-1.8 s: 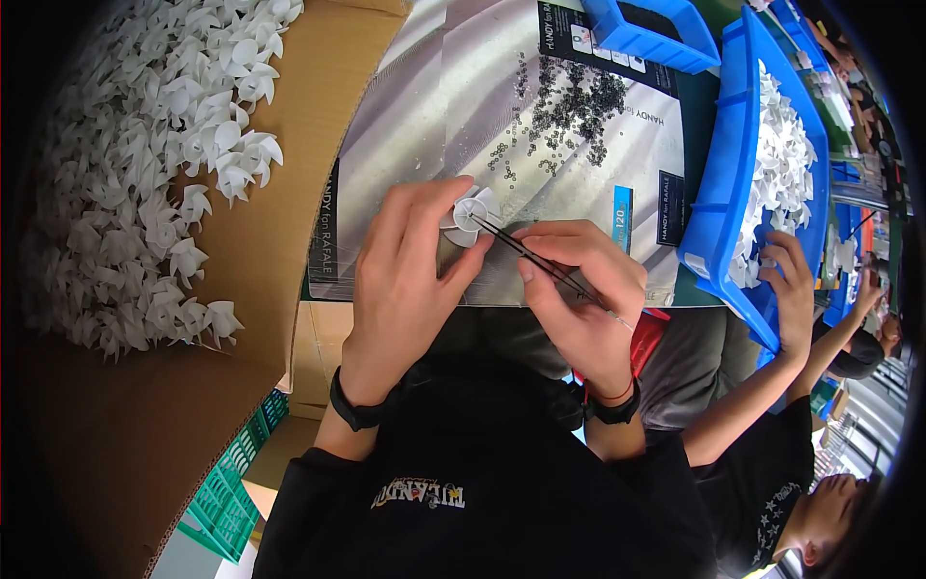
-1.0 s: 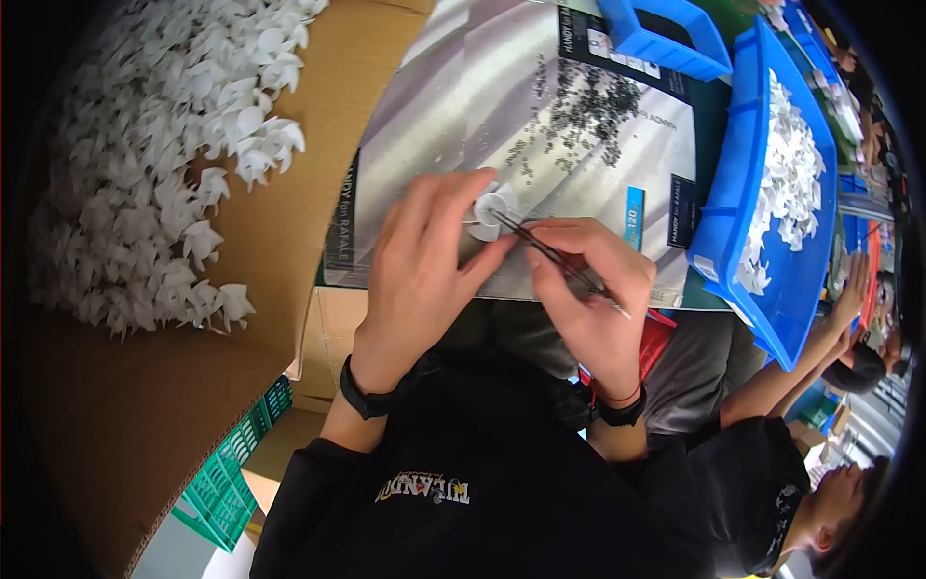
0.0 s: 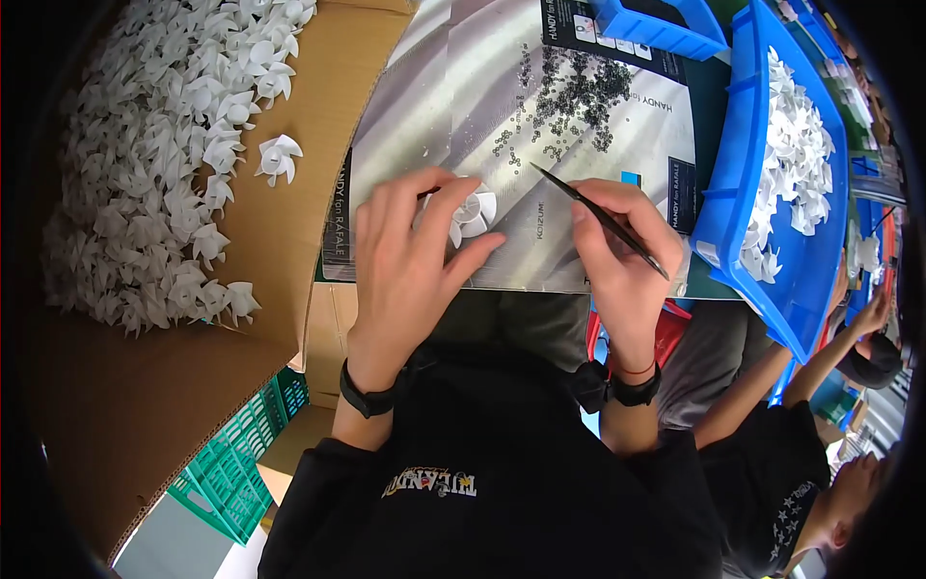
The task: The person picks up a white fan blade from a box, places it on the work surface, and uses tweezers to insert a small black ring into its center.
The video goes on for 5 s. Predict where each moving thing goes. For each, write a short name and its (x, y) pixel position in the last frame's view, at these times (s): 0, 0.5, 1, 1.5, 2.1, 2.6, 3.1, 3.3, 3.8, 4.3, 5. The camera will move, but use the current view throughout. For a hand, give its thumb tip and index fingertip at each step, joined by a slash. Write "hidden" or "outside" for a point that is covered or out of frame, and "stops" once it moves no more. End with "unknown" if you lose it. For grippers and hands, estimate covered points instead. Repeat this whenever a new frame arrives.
black tweezers: (602, 219) (589, 213) (564, 258) (558, 258) (550, 258) (556, 254) (690, 338) (590, 241) (581, 224) (565, 278) (556, 283)
white fan blade: (469, 211) (466, 210) (480, 199) (479, 198) (479, 198) (483, 198) hidden hidden hidden hidden hidden
white fan blade: hidden (424, 240) (419, 211) (419, 210) (420, 208) (420, 206) (428, 225) (487, 230) stops
left hand: (490, 236)/(471, 184) (464, 250)/(437, 194) (479, 233)/(465, 184) unknown
right hand: (579, 215)/(583, 197) (565, 206)/(572, 194) (551, 258)/(554, 239) unknown

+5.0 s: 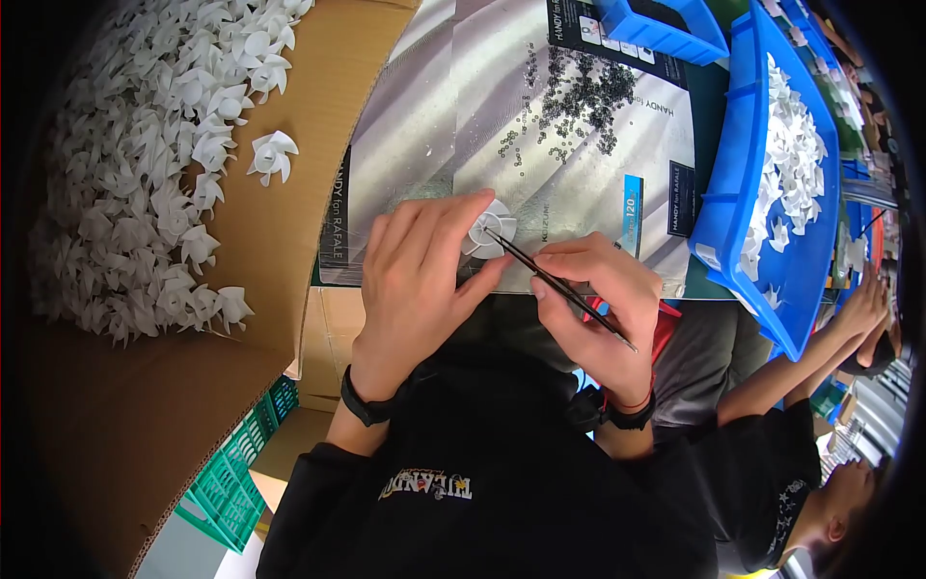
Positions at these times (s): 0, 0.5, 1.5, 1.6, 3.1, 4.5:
black tweezers: (561, 287) (565, 285) (769, 328) (733, 311) (588, 219) (581, 219)
white fan blade: (272, 155) (272, 155) (277, 151) (268, 159) (483, 223) (482, 221)
left hand: (489, 259)/(488, 196) (495, 256)/(493, 193) (327, 175)/(289, 143) (321, 176)/(286, 146) (496, 243)/(481, 183) (496, 243)/(484, 186)
right hand: (542, 291)/(546, 266) (548, 284)/(549, 266) (740, 284)/(761, 276) (698, 281)/(723, 268) (563, 216)/(571, 201) (562, 219)/(565, 202)

